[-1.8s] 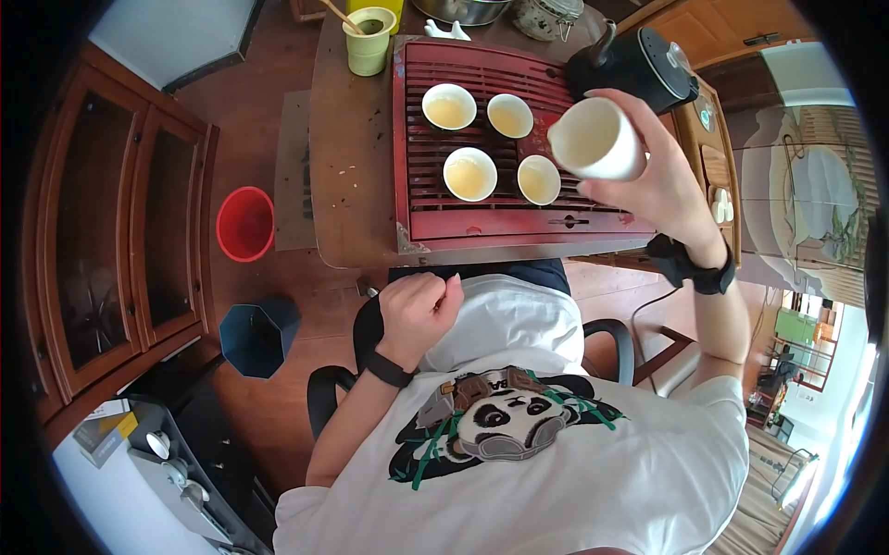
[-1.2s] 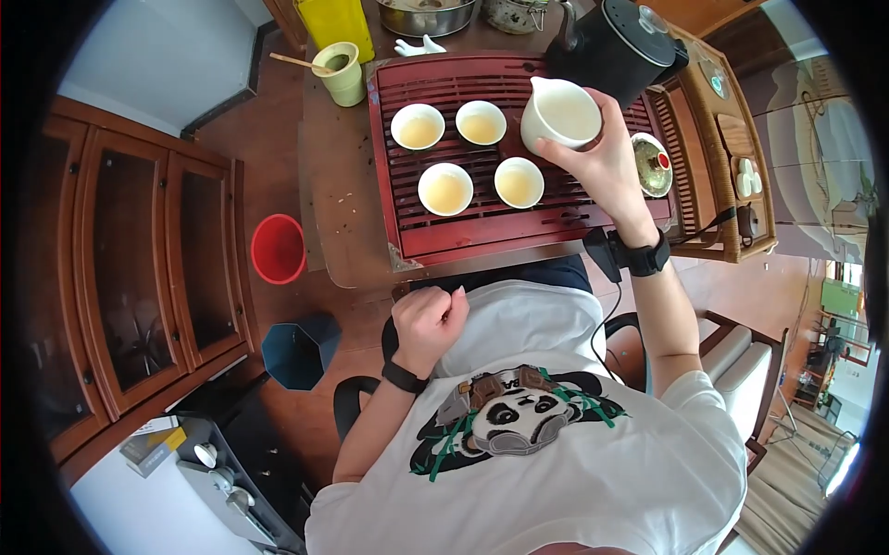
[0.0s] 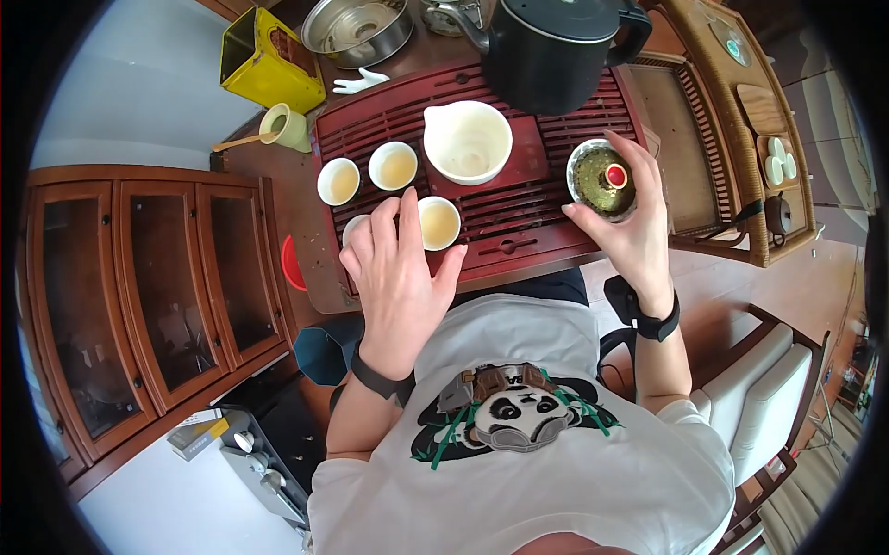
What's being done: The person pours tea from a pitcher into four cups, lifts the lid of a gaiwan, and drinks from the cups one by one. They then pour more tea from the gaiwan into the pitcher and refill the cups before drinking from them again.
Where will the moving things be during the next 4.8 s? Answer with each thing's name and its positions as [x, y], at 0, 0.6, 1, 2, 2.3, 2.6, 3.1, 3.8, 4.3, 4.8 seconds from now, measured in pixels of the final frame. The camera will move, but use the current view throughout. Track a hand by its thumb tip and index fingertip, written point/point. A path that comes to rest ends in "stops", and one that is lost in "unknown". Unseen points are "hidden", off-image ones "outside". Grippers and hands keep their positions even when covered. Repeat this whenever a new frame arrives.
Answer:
small teacup: [436, 222] [458, 236] [511, 235] [559, 196] [584, 190] [576, 189] [448, 237] [433, 215] stops
small teacup: [353, 229] [353, 229] [353, 229] [353, 229] [353, 229] [353, 229] [353, 229] [353, 229] [353, 229] [366, 252]
green gaiwan lid with red knob: [606, 180] [599, 196] [597, 196] [650, 182] [654, 183] [654, 181] [645, 183] stops
patterned gaiwan bowl: [601, 179] [594, 196] stops
left hand: [451, 250]/[412, 192] [478, 259]/[447, 206] [527, 263]/[501, 197] [567, 220]/[558, 155] [573, 208]/[591, 143] [568, 214]/[587, 151] [463, 257]/[429, 200] [449, 239]/[417, 191] [397, 259]/[337, 222] [400, 263]/[347, 232]
right hand: [578, 207]/[612, 137] [583, 227]/[607, 156] [593, 214]/[590, 178] [642, 184]/[658, 162] [646, 187]/[662, 163] [648, 188]/[659, 158] [643, 186]/[649, 158] [643, 188]/[645, 161] unknown

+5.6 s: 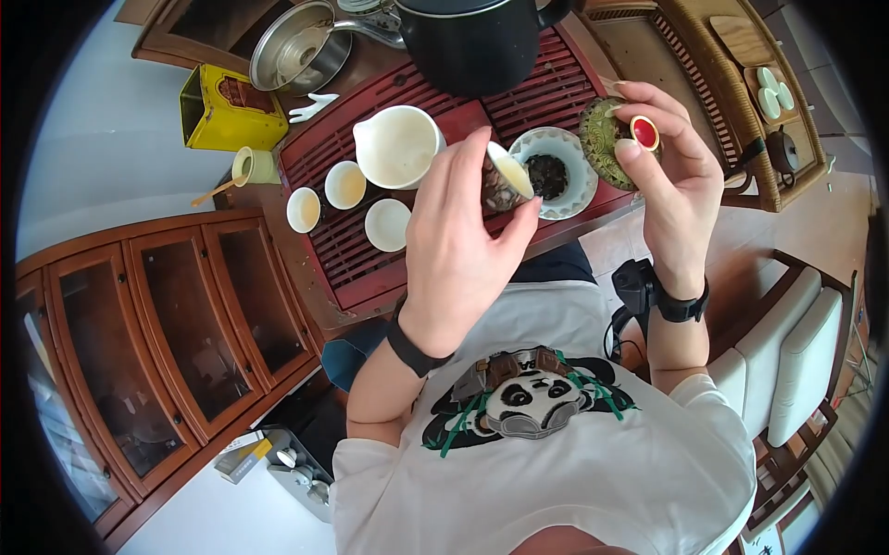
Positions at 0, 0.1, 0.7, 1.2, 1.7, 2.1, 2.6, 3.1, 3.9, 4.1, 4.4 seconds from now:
small teacup: [504, 178] [514, 170] [464, 204] [339, 255] stops
green gaiwan lid with red knob: [620, 142] [621, 142] [622, 143] [605, 147] [583, 158] [562, 164] [554, 165] [572, 152] [608, 144] [616, 142] [621, 144]
left hand: [523, 199]/[490, 133] [528, 192]/[505, 123] [472, 230]/[442, 166] [365, 264]/[317, 238] [356, 263]/[308, 239] [320, 273]/[297, 250] [320, 274]/[300, 254] [297, 269]/[282, 249] [303, 225]/[281, 204] [303, 222]/[289, 201] [302, 221]/[292, 201]
right hand: [614, 148]/[618, 112] [615, 149]/[619, 113] [616, 150]/[620, 115] [608, 146]/[605, 115] [571, 165]/[573, 134] [547, 177]/[553, 147] [542, 180]/[542, 149] [563, 160]/[564, 130] [642, 128]/[600, 108] [656, 121]/[610, 108] [655, 118]/[611, 109]

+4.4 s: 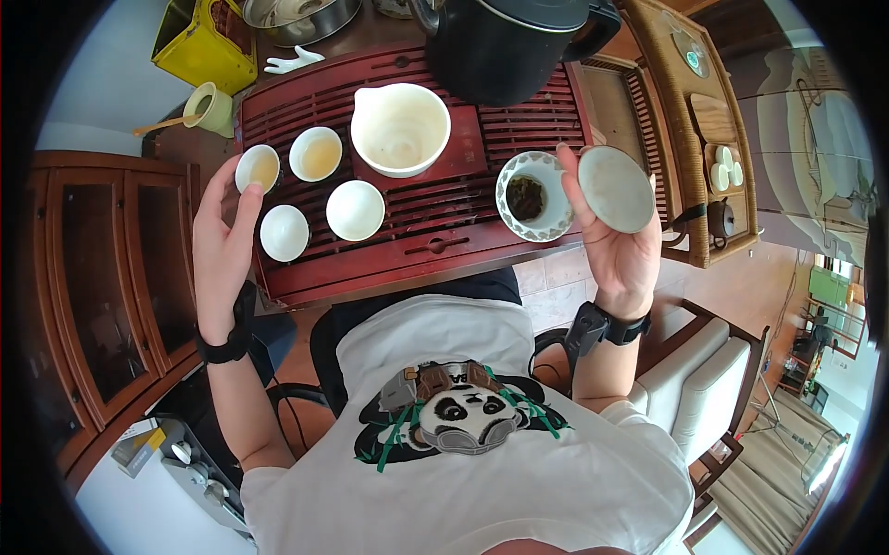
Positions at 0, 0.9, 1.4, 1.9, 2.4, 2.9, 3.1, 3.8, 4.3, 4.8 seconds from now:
small teacup: [257, 169] [259, 170] [243, 185] [494, 206] [541, 190] [482, 191] [232, 154] [255, 168] stops
small teacup: [315, 154] [315, 154] [315, 154] [315, 154] [315, 154] [315, 154] [315, 154] [315, 154] [315, 154] [291, 138]
green gaiwan lid with red knob: [615, 189] [637, 183] [635, 182] [640, 185] [640, 188] [636, 189] [628, 192] [612, 196] stops
left hand: [254, 184]/[245, 158] [277, 186]/[255, 147] [266, 202]/[232, 144] [500, 243]/[488, 161] [518, 218]/[573, 181] [476, 228]/[475, 143] [264, 175]/[214, 116] [276, 186]/[256, 140] [313, 185]/[313, 119] [314, 176]/[291, 113]
right hand: [651, 176]/[616, 158] [662, 180]/[612, 141] [670, 172]/[618, 142] [676, 172]/[624, 141] [679, 178]/[639, 147] [673, 186]/[641, 157] [659, 189]/[625, 160] [653, 205]/[620, 150] [657, 199]/[625, 155] [656, 194]/[625, 167]

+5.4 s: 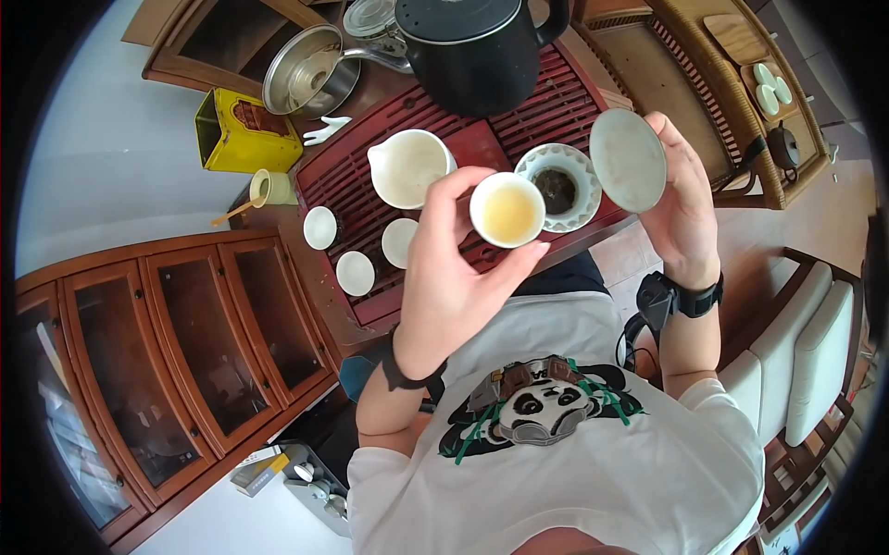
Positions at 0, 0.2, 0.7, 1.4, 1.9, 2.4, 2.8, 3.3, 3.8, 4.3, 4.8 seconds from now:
small teacup: [507, 210] [530, 192] [554, 179] [317, 211] [356, 194] stops
green gaiwan lid with red knob: [628, 160] [632, 159] [639, 159] [620, 177] [590, 203] [580, 215] [589, 232] [585, 255] [591, 198] [552, 187] [558, 185]
left hand: [533, 247]/[491, 174] [545, 222]/[524, 156] [540, 210]/[581, 166] [344, 226]/[311, 188] [373, 213]/[351, 174] [359, 215]/[337, 170] [361, 242]/[358, 224] [524, 240]/[533, 220] [380, 302]/[368, 298] [295, 325]/[304, 322] [294, 336]/[307, 336]
right hand: [659, 145]/[632, 131] [664, 145]/[639, 130] [672, 137]/[653, 126] [655, 158]/[626, 141] [608, 177]/[606, 171] [596, 188]/[599, 183] [594, 186]/[585, 190] [585, 209]/[575, 219] [602, 188]/[604, 170] [561, 192]/[561, 175] [536, 201]/[553, 138]

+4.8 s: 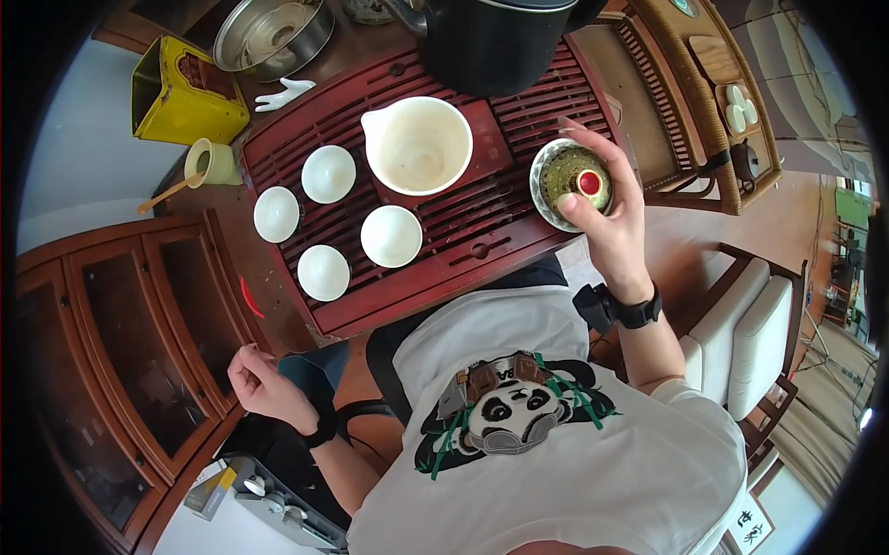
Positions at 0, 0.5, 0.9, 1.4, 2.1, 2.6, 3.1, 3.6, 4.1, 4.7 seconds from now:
green gaiwan lid with red knob: [576, 183] [569, 187] [564, 187] [565, 180] [575, 202] [572, 207] [568, 228] [578, 214] stops
patterned gaiwan bowl: [569, 185] [560, 188] [554, 188] [557, 184] [563, 205] [561, 210] [563, 227] [570, 221] [565, 223] [562, 224]
left hand: [242, 350]/[255, 348] [245, 357]/[258, 357] [294, 375]/[291, 364] [452, 341]/[447, 337] [557, 291]/[585, 252] [556, 299]/[585, 263] [566, 304]/[587, 259] stops
right hand: [555, 198]/[571, 133] [538, 201]/[555, 152] [533, 197]/[552, 154] [536, 185]/[552, 148] [552, 220]/[564, 154] [557, 263]/[566, 171] [553, 282]/[574, 131] [552, 252]/[567, 138] [551, 250]/[569, 142] [548, 250]/[572, 158]

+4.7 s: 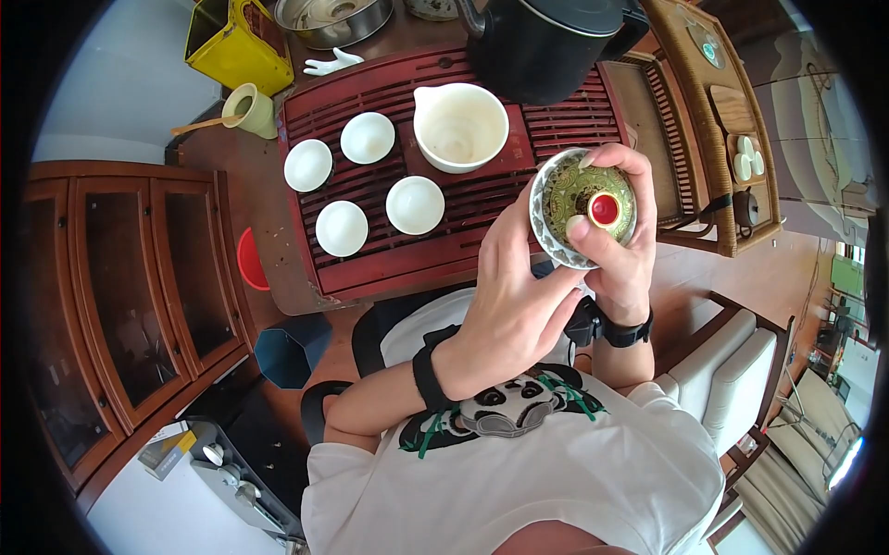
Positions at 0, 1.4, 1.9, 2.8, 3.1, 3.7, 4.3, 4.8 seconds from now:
green gaiwan lid with red knob: [589, 204] [584, 174] [570, 199] [577, 201] [574, 199] [566, 115] [509, 78] [489, 67]
patterned gaiwan bowl: [579, 208] [572, 182] [562, 203] [568, 206] [564, 205] [553, 123] [499, 91] [482, 81]
right hand: [564, 229]/[594, 157] [553, 197]/[582, 123] [547, 229]/[573, 144] [553, 222]/[583, 140] [545, 223]/[583, 138] [531, 133]/[558, 62] [479, 100]/[476, 41] [465, 88]/[451, 35]

